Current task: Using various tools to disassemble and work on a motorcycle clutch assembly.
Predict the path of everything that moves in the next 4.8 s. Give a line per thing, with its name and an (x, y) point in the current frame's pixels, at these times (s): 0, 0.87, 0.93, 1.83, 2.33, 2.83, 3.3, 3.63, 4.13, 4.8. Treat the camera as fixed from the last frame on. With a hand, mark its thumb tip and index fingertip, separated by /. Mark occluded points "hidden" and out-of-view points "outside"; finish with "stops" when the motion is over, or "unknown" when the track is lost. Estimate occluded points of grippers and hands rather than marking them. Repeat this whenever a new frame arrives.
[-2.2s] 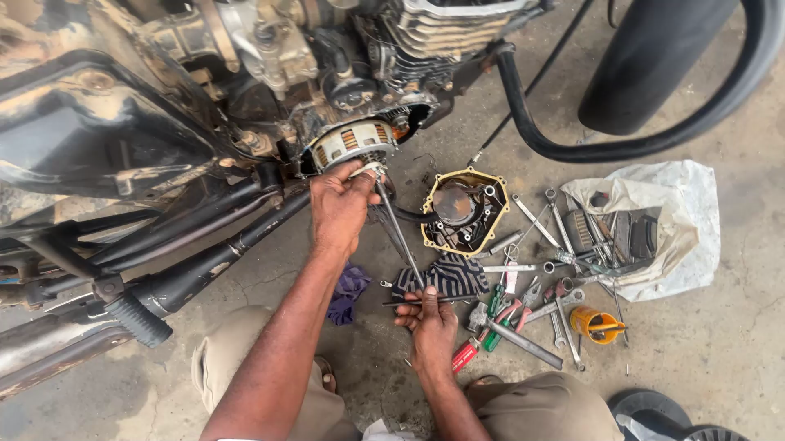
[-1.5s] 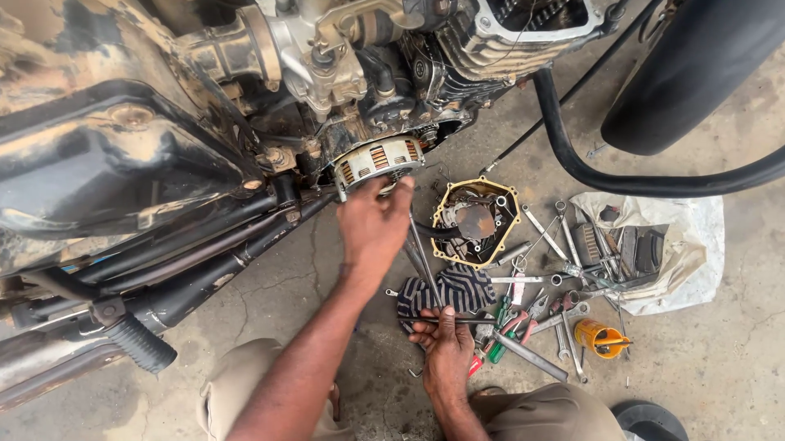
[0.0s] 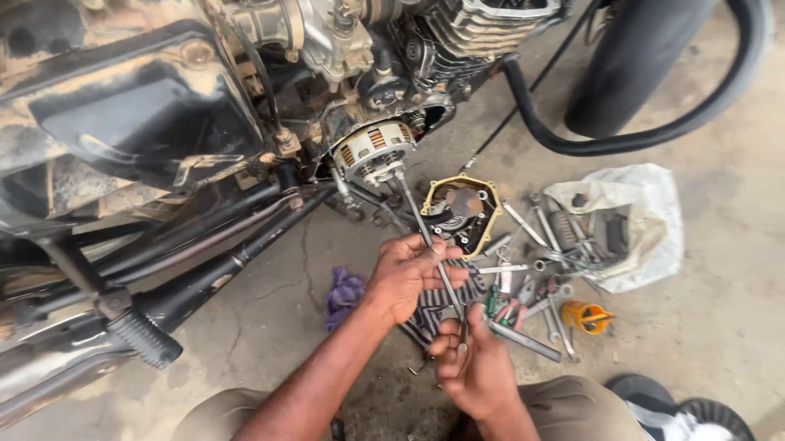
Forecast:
T-handle socket wrench: (433, 251) (437, 258) (438, 248) (406, 258) (411, 251) (410, 250) (411, 251) (414, 248) (412, 246) (421, 244)
left hand: (440, 245)/(446, 247) (436, 240)/(440, 244) (435, 239)/(440, 243) (386, 207)/(398, 202) (360, 171)/(368, 165) (362, 164)/(369, 163) (360, 161)/(372, 160) (366, 164)/(371, 161) (365, 160)/(373, 157) (372, 158)/(374, 154)
right hand: (479, 310)/(449, 329) (477, 314)/(465, 323) (480, 309)/(461, 327) (418, 327)/(429, 314) (435, 323)/(436, 305) (434, 323)/(436, 305) (433, 324)/(436, 307) (434, 323)/(436, 306) (433, 320)/(433, 301) (431, 313)/(434, 285)

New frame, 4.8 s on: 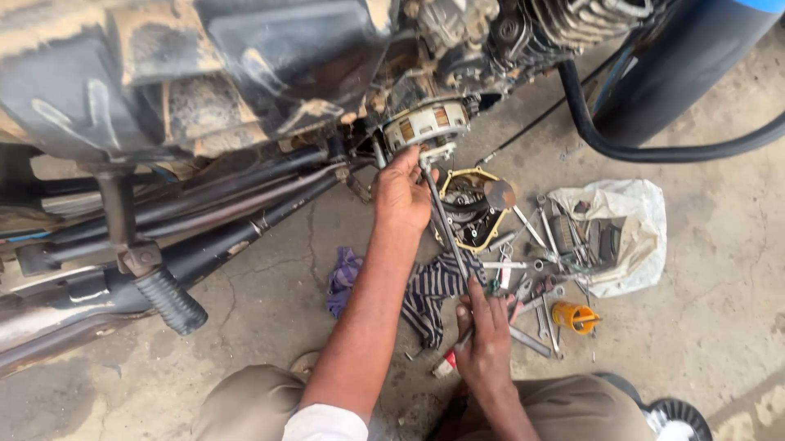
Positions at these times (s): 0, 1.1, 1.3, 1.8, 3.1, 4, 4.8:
T-handle socket wrench: (450, 240) (400, 359) (387, 342) stops
green-handled screwdriver: (497, 281) (497, 281) (497, 281) (486, 277) (395, 156) (375, 140) (373, 137)
right hand: (464, 308)/(472, 280) (438, 355)/(438, 360) (484, 312)/(503, 306) (483, 285)/(498, 284) (472, 152)/(482, 121) (442, 128)/(479, 118) (460, 140)/(476, 114)

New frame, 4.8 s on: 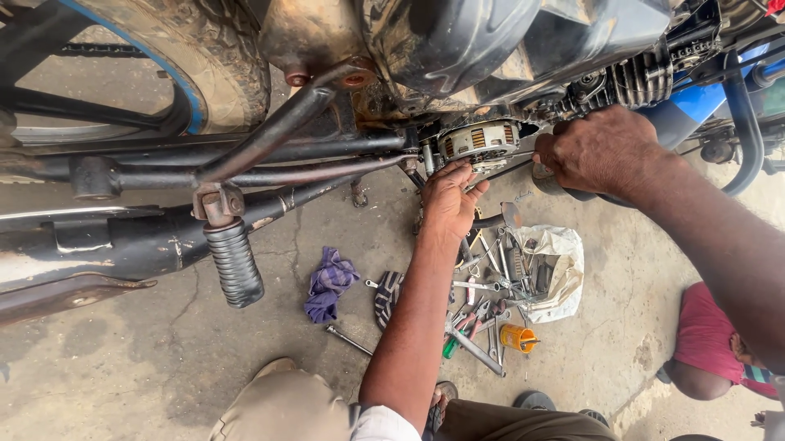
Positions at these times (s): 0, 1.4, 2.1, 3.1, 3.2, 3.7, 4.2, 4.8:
green-handled screwdriver: (535, 153) (576, 177) (573, 174) (575, 183) (572, 182) (586, 178) (567, 174) (573, 180)
left hand: (466, 164)/(466, 160) (474, 166)/(475, 156) (529, 182)/(510, 162) (521, 172)/(511, 169) (518, 171)/(508, 173) (512, 169)/(502, 165) (513, 169)/(503, 165) (518, 168)/(517, 170)
right hand: (550, 171)/(558, 154) (567, 191)/(558, 195) (518, 165)/(523, 161) (512, 175)/(511, 165) (511, 174)/(509, 165) (530, 176)/(534, 165) (519, 171)/(525, 162) (518, 167)/(514, 158)

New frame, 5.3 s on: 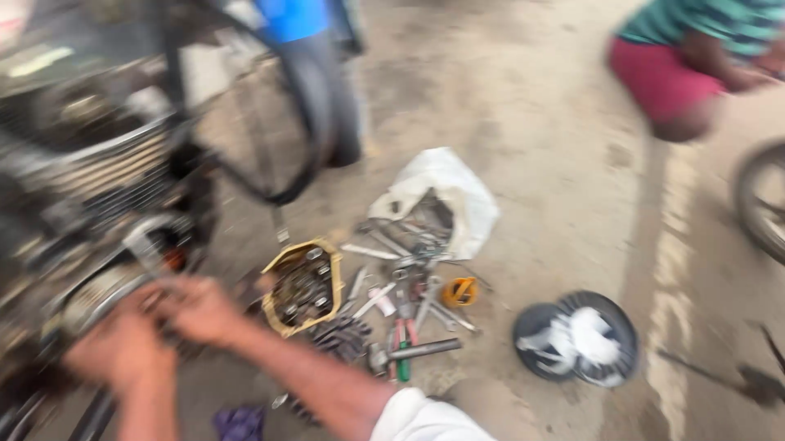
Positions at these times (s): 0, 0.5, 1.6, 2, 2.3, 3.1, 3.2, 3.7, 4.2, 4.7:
T-handle socket wrench: (350, 407) (350, 407) (350, 407) (350, 407) (350, 407) (350, 407) (350, 407) (343, 380) (347, 396) (369, 346)
green-handled screwdriver: hidden hidden (185, 253) (185, 253) (186, 249) (295, 297) (351, 288) stops
left hand: (273, 195)/(279, 204) (376, 185)/(380, 197) (167, 246)/(181, 251) (166, 257)/(174, 258) (170, 262)/(176, 262) (188, 275)/(197, 282) (214, 281)/(222, 287) (229, 283)/(237, 281) (197, 260)/(194, 234) (207, 261)/(206, 232)

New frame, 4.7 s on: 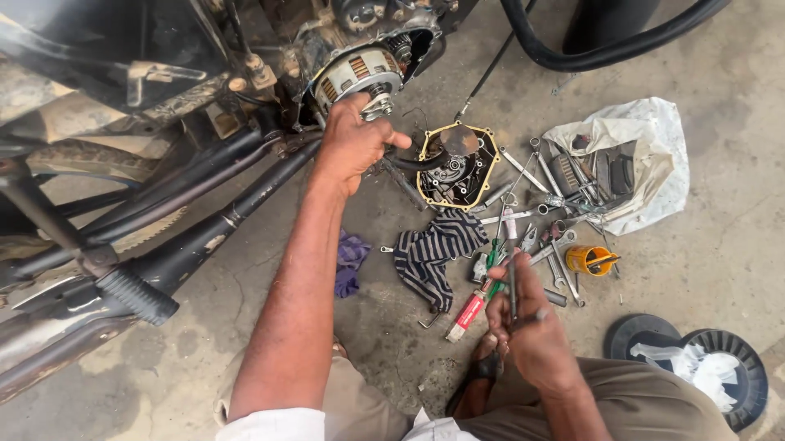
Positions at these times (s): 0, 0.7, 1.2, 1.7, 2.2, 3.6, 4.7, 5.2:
T-handle socket wrench: (513, 292) (411, 173) (417, 161) (421, 154) (401, 174) (414, 200) (355, 216) (318, 208)
left hand: (380, 128)/(384, 97) (381, 139)/(374, 109) (388, 135)/(372, 105) (395, 133)/(380, 106) (398, 130)/(382, 105) (406, 132)/(390, 112) (339, 112)/(351, 116) (345, 112)/(350, 110)
right hand: (503, 295)/(504, 258) (441, 236)/(441, 214) (459, 233)/(452, 204) (461, 223)/(459, 203) (450, 245)/(462, 226) (481, 271)/(479, 269) (463, 260)/(446, 256) (446, 253)/(438, 239)

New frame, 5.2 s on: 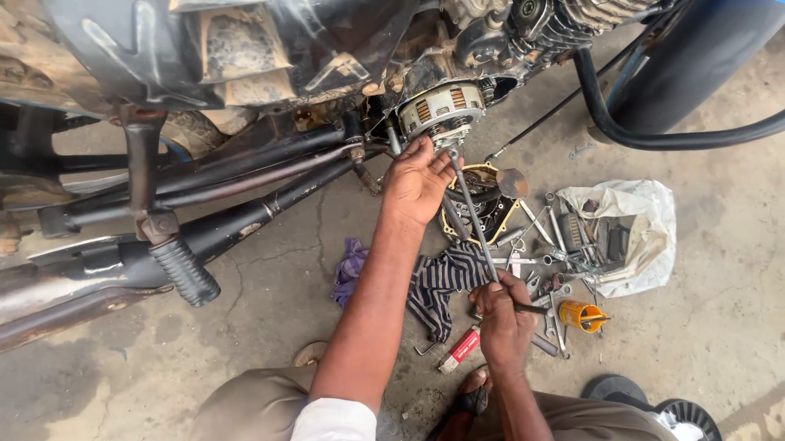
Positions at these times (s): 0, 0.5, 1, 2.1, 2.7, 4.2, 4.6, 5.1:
left hand: (425, 140)/(429, 138) (427, 138)/(433, 129) (449, 148)/(454, 127) (455, 138)/(443, 119) (462, 142)/(452, 125) (465, 132)/(456, 117) stops
right hand: (497, 286)/(489, 272) (488, 279)/(487, 267) (485, 278)/(493, 265) (508, 300)/(495, 302) (496, 307)/(515, 300) (530, 281)/(502, 290) (507, 293)/(518, 283) (496, 271)/(509, 253)

